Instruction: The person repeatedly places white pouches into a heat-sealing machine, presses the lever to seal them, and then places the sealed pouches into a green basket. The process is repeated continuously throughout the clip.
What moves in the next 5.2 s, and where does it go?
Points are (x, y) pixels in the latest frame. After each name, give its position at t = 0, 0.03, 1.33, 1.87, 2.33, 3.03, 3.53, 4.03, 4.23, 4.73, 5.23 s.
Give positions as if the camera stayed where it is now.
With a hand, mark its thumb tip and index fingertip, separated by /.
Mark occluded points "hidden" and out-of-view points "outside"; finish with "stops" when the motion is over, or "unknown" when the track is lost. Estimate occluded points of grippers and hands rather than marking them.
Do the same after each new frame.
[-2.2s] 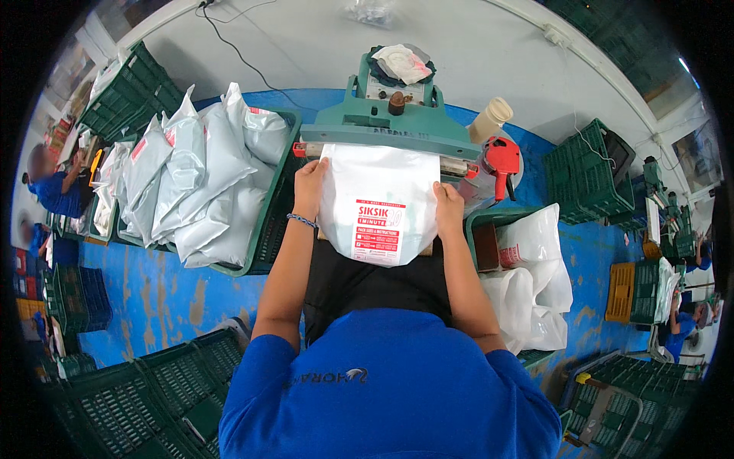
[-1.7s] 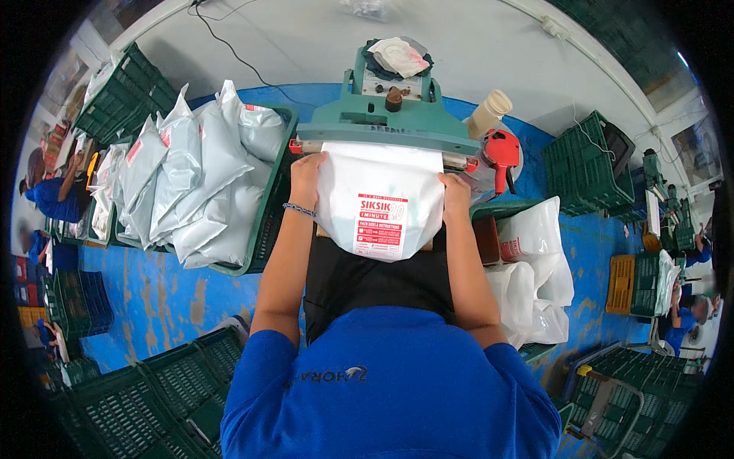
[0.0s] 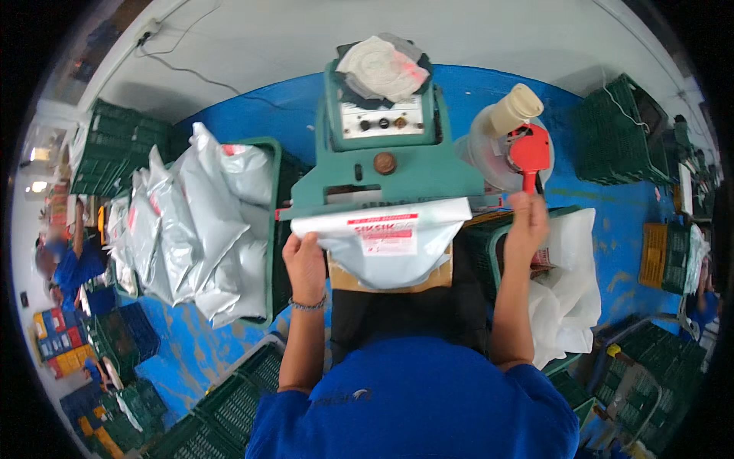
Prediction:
white pouch with red print: (384, 241) (384, 239) (364, 283) (373, 266) (378, 261) (403, 268) (395, 263) (397, 261) (393, 262) (390, 274) (386, 298)
red label gun: (529, 151) (529, 151) (509, 294) (539, 153) (533, 155) stops
left hand: (313, 235)/(313, 222) (312, 234)/(312, 221) (341, 244)/(344, 233) (390, 283)/(369, 257) (387, 283)/(371, 258) (358, 268)/(348, 252) (351, 269)/(339, 252) (362, 275)/(350, 256) (361, 274)/(349, 257) (379, 278)/(372, 263) (381, 269)/(372, 251)
right hand: (511, 199)/(512, 201) (530, 190)/(530, 191) (517, 343)/(527, 341) (529, 183)/(550, 176) (438, 275)/(464, 234) (394, 282)/(418, 244) (396, 283)/(420, 245) (400, 282)/(426, 244) (400, 282)/(425, 245) (404, 282)/(426, 243) (423, 268)/(444, 239)

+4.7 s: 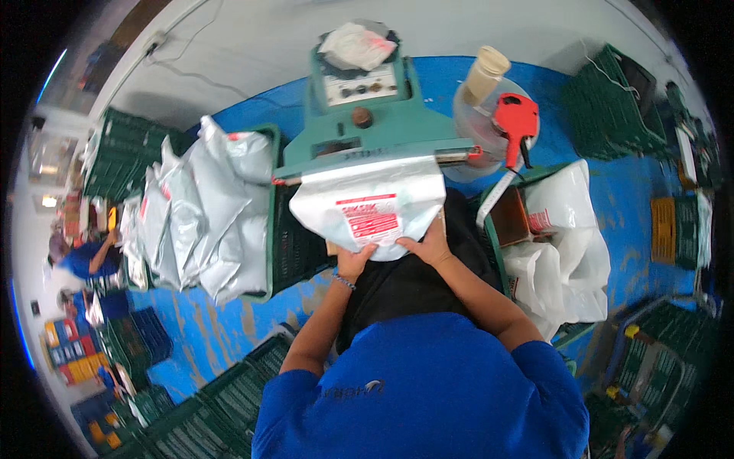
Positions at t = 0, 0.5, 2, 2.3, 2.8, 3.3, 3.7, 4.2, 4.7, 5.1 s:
white pouch with red print: (369, 209) (374, 206) (375, 205) (373, 208) (363, 252) (146, 214) (166, 203) (160, 219) stops
white pouch with red print: (559, 202) (559, 202) (559, 202) (559, 202) (559, 202) (559, 202) (562, 202) (573, 215) (493, 174) (381, 201)
left hand: (374, 244)/(368, 229) (375, 233)/(366, 217) (297, 170)/(302, 167) (290, 200)/(302, 188) (288, 265)/(289, 262) (172, 216)/(160, 216) (197, 213)/(180, 209) (359, 242)/(360, 230) (498, 157)/(490, 134) (269, 212)/(265, 209)
right hand: (397, 242)/(417, 203) (414, 225)/(432, 196) (436, 192)/(428, 186) (430, 196)/(423, 193) (466, 208)/(455, 202) (403, 250)/(402, 247) (569, 201)/(586, 196) (604, 189)/(606, 199) (582, 240)/(576, 158) (499, 220)/(526, 197)

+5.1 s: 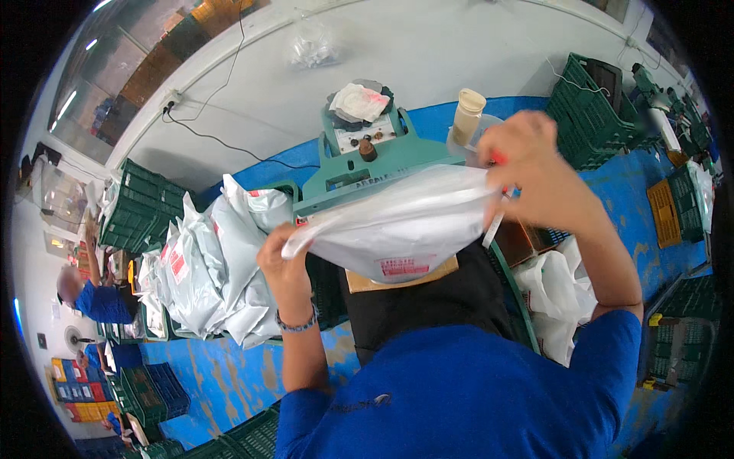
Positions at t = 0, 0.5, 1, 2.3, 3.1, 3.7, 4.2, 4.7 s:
white pouch with red print: (396, 224) (383, 228) (383, 181) (398, 241) (396, 251) (396, 245) stops
red label gun: (500, 157) (500, 157) (500, 157) (500, 157) (494, 141) (547, 167) (480, 298) (510, 146)
left hand: (307, 231)/(304, 229) (287, 228)/(299, 224) (301, 221)/(304, 240) (335, 234)/(340, 237) (346, 241)/(345, 239) (344, 238)/(342, 236) (341, 231)/(341, 230) (349, 242)/(349, 238)
right hand: (488, 208)/(503, 186) (438, 200)/(432, 181) (467, 169)/(459, 167) (444, 207)/(439, 213) (502, 156)/(516, 158) (534, 207)/(532, 198) (498, 318)/(499, 299) (512, 173)/(526, 163)

